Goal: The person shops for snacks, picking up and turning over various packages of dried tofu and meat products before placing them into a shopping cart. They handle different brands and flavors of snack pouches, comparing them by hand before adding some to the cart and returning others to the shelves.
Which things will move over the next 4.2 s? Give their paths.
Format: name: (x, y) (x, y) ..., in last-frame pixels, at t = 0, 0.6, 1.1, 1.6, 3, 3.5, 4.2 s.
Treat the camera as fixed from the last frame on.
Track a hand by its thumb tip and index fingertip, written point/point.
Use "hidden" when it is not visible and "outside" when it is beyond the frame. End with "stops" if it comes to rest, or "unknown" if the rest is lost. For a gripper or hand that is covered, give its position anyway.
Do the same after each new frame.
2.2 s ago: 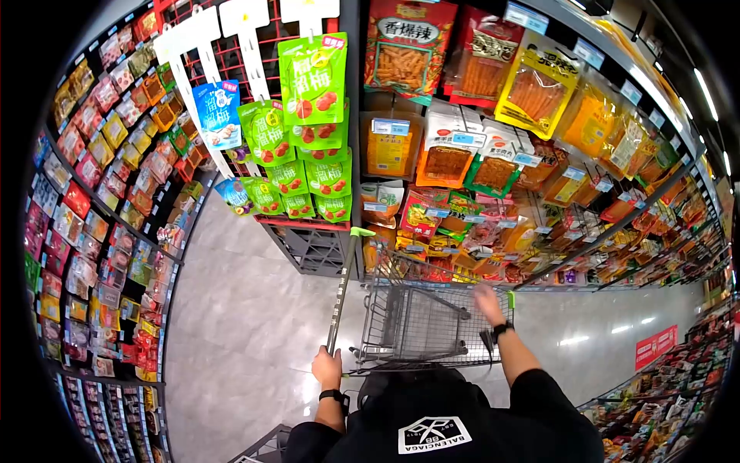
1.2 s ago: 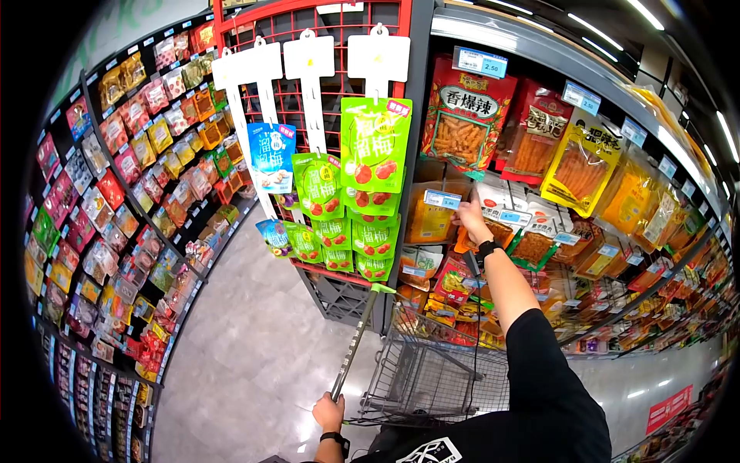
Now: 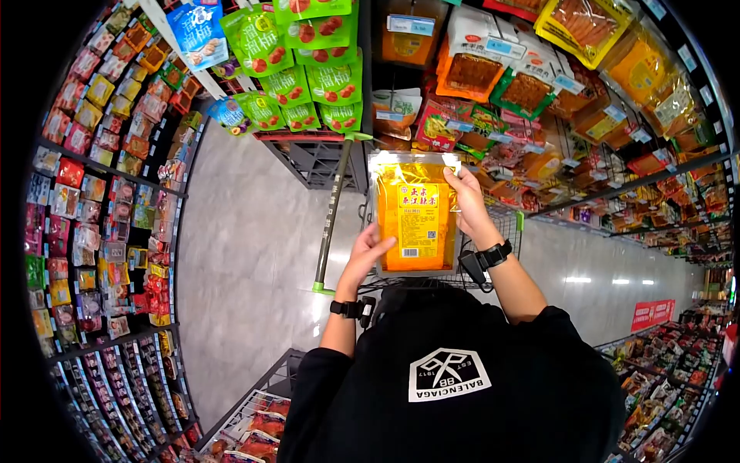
wire shopping cart with green corners: (445, 231) (445, 231) (445, 231) (418, 207) (434, 223) (429, 224) (430, 231)
clear tofu pouch with yellow label: (416, 214) (412, 208) (447, 239) (432, 220) stops
orange and white snack pouch: (476, 58) (476, 58) (476, 58) hidden (472, 57) (467, 61) (462, 72)
left hand: (388, 232)/(385, 220) (423, 225)/(414, 212) (352, 206)/(335, 192) (349, 213)/(337, 219) (342, 219)/(328, 214) stops
right hand: (449, 165)/(441, 163) (454, 225)/(442, 219) (459, 235)/(458, 234) (445, 217)/(448, 217) (477, 80)/(501, 71) (475, 72)/(489, 73) (473, 76)/(476, 70)

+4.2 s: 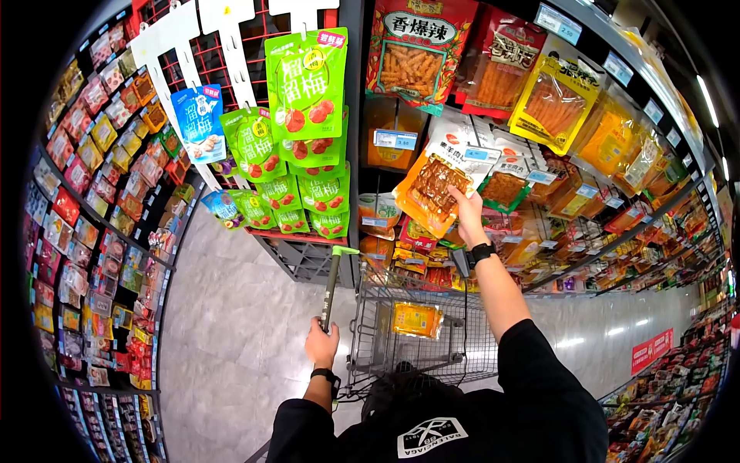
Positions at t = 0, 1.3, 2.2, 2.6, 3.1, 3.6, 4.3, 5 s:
wire shopping cart with green corners: (416, 333) (429, 346) (429, 346) (429, 346) (429, 346) (429, 346) (429, 346) (424, 294)
orange and white snack pouch: (442, 179) (483, 310) (505, 325) (502, 331) (419, 335) (417, 337) (410, 339) (418, 340)
orange and white snack pouch: (435, 185) (327, 340) (348, 349) (374, 344) (410, 338) (414, 339) (413, 336) (419, 337)
left hand: (333, 322)/(321, 319) (335, 337)/(360, 336) (353, 342)/(394, 338) (367, 338)/(380, 336) (388, 343)/(397, 338) (408, 349)/(404, 337) (397, 356)/(392, 357) (341, 323)/(331, 325)
right hand: (452, 184)/(455, 177) (490, 307)/(475, 299) (499, 319)/(465, 309) (500, 323)/(477, 317) (447, 327)/(446, 319) (439, 326)/(442, 320) (428, 341)/(426, 338) (429, 336)/(430, 340)

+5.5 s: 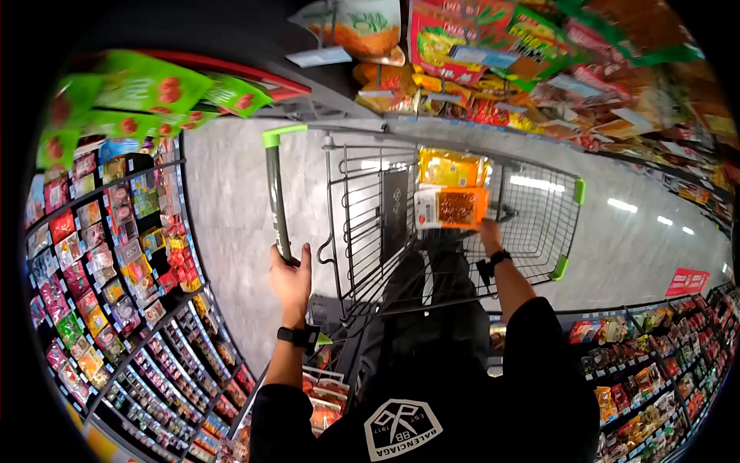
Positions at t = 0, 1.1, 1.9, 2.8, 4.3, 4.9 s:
wire shopping cart with green corners: (439, 220) (429, 291) (458, 263) (464, 259) (431, 240) (431, 240)
green and white snack pouch: hidden hidden hidden hidden (541, 339) (624, 322)
green and white snack pouch: hidden hidden hidden hidden (421, 398) outside
left hand: (306, 243)/(290, 252) (302, 302)/(287, 291) (368, 354)/(354, 347) (423, 362)/(409, 356) (409, 421)/(411, 393) (370, 449)/(386, 450)
right hand: (475, 219)/(478, 220) (505, 331)/(503, 327) unknown

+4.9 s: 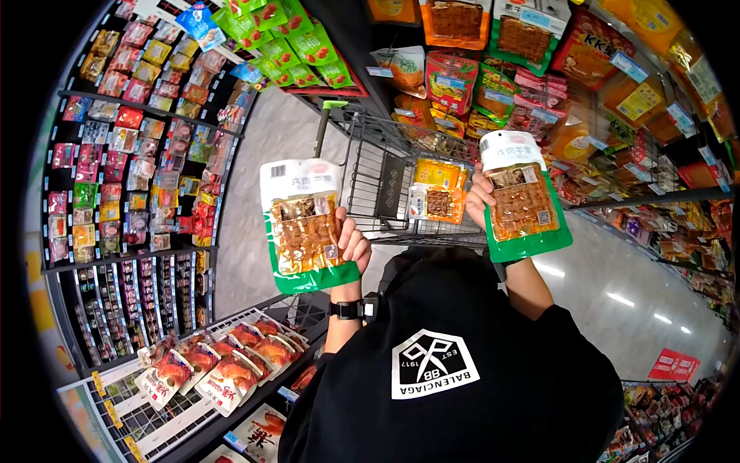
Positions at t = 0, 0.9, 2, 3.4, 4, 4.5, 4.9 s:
wire shopping cart with green corners: (410, 185) (410, 185) (410, 185) (417, 204) (432, 213) stops
green and white snack pouch: (523, 197) (411, 207) (398, 187) (444, 233) stops
green and white snack pouch: (308, 226) (394, 212) (385, 176) hidden hidden hidden hidden
left hand: (330, 218)/(341, 211) (364, 211)/(376, 211) (370, 199)/(368, 193) (331, 202)/(326, 215) (343, 219)/(327, 209) (428, 373)/(432, 364) (460, 367)/(471, 351)
right hand: (499, 169)/(479, 163) (439, 164)/(428, 166) (405, 184)/(406, 180) (470, 226)/(472, 224) (510, 320)/(511, 316) (506, 337)/(507, 332) (521, 343)/(523, 337)

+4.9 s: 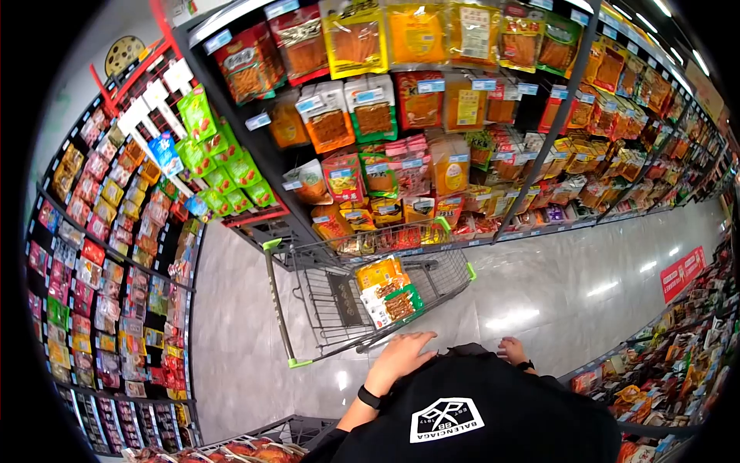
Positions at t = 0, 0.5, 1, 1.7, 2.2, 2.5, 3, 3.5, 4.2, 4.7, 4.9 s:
wire shopping cart with green corners: (370, 289) (370, 289) (375, 280) (372, 273) (357, 284) stops
red KK snack pouch: (421, 101) (421, 101) (421, 101) (421, 104) (415, 110) (410, 109) (433, 143) (439, 185) (426, 204) (431, 165) (424, 184)
red KK snack pouch: hidden hidden hidden hidden hidden hidden (432, 125) (442, 165) (436, 186) (392, 250) (392, 228)
left hand: (434, 350)/(435, 332) (495, 304)/(496, 297) (463, 265)/(458, 255) (436, 262)/(421, 256) (476, 247)/(461, 246) (482, 241)/(466, 241) (467, 207)/(454, 213) (459, 178)/(454, 180) (451, 191)/(448, 191) (409, 241)/(404, 232) (398, 241)/(398, 240)
right hand: (502, 340)/(502, 336) (541, 340)/(539, 339) (521, 273)/(519, 271) (432, 114)/(442, 102) (427, 107)/(428, 106) (423, 107)/(422, 108) (455, 112)/(447, 113) (457, 137)/(452, 146) (443, 152)/(433, 159) (432, 153)/(422, 156) (415, 170)/(405, 182)

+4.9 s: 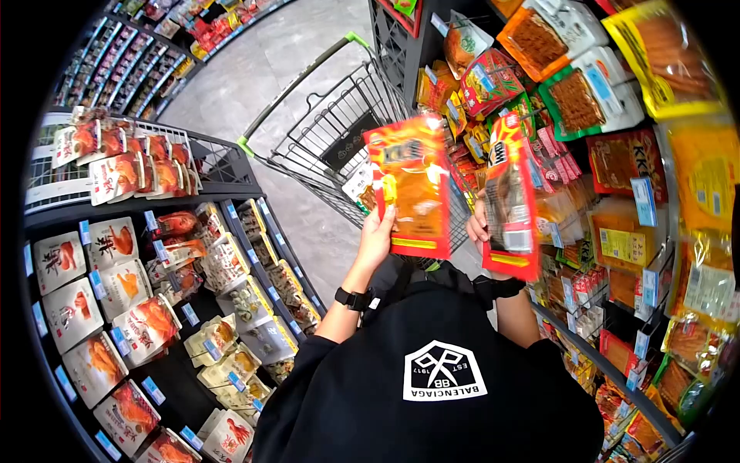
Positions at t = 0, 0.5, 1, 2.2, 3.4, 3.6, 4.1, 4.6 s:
wire shopping cart with green corners: (353, 145) (353, 145) (353, 145) (364, 171) (404, 230) stops
red KK snack pouch: (510, 197) (457, 211) (420, 211) (431, 202) stops
red KK snack pouch: (413, 188) (429, 191) (398, 190) hidden hidden hidden hidden hidden
left hand: (394, 204)/(400, 201) (409, 200)/(417, 199) (396, 197)/(395, 193) (386, 233)/(379, 234) (363, 289)/(363, 280) (348, 291)/(348, 277) (348, 273)/(344, 260) (352, 271)/(351, 258)
right hand: (504, 200)/(481, 188) (457, 191)/(452, 189) (434, 191)/(430, 195) (435, 198)/(443, 203) (419, 305)/(436, 294) (467, 292)/(474, 287) (635, 280)/(645, 282) (636, 281)/(637, 281)

